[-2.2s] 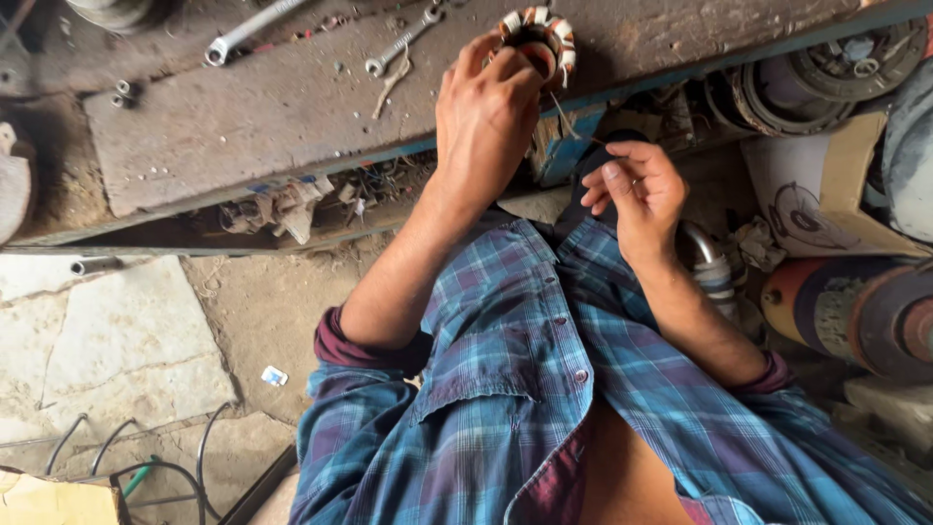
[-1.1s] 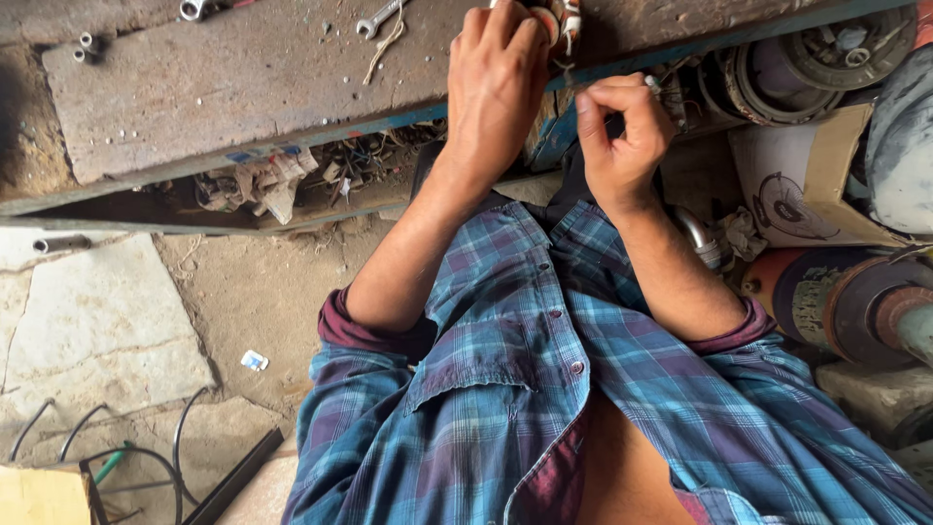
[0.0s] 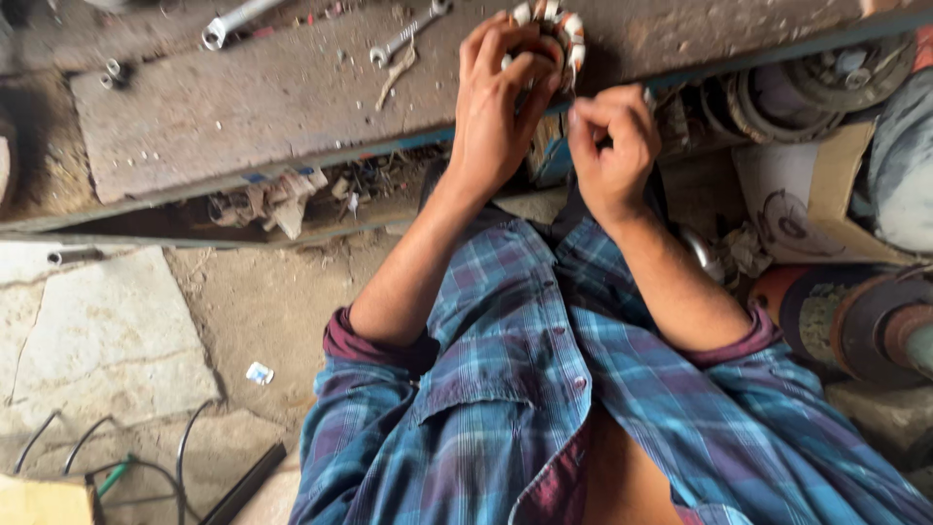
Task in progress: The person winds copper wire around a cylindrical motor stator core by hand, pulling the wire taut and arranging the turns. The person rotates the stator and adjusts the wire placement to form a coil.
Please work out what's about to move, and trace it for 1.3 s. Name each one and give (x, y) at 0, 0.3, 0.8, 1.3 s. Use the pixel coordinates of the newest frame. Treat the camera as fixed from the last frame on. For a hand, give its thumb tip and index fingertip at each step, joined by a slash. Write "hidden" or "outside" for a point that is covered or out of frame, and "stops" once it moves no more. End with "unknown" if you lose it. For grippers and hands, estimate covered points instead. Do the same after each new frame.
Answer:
left hand: (555, 78)/(549, 65) (533, 65)/(527, 58) (523, 71)/(524, 71) (533, 64)/(534, 57)
right hand: (574, 106)/(580, 105) (572, 110)/(577, 103) (560, 107)/(568, 91) (573, 98)/(586, 82)

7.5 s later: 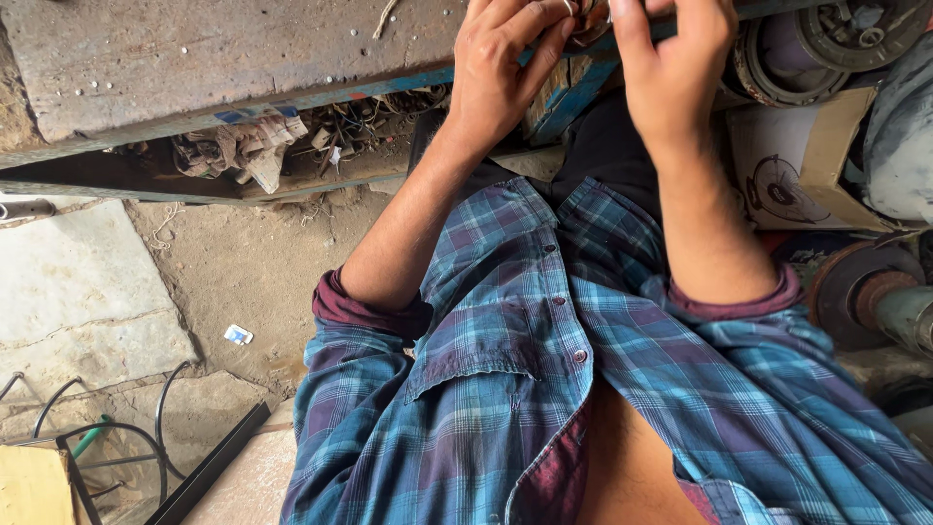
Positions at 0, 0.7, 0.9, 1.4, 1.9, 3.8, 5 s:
copper-wound motor stator: (585, 17) (566, 23) (568, 19) (582, 18) (598, 9) outside outside
thin pale winding string: hidden (539, 75) (550, 73) (579, 67) (597, 60) hidden (590, 63)
left hand: (565, 23)/(560, 10) (555, 13)/(537, 13) (559, 4)/(543, 6) (562, 19)/(549, 0) (581, 36)/(582, 6) (568, 6)/(565, 1) (565, 12)/outside
right hand: outside (542, 113)/(545, 111) (555, 203)/(559, 203) (608, 213)/(605, 218) (641, 183)/(636, 185) outside outside

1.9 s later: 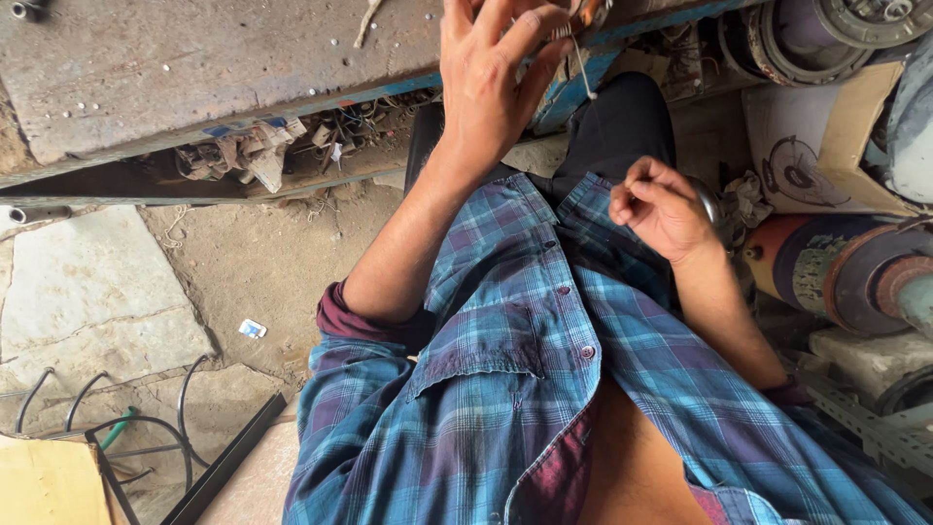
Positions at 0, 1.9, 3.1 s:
copper-wound motor stator: (580, 13) outside outside
left hand: (565, 41)/(563, 12) (547, 13)/(544, 8) (545, 19)/outside
right hand: (640, 184)/(635, 185) outside outside

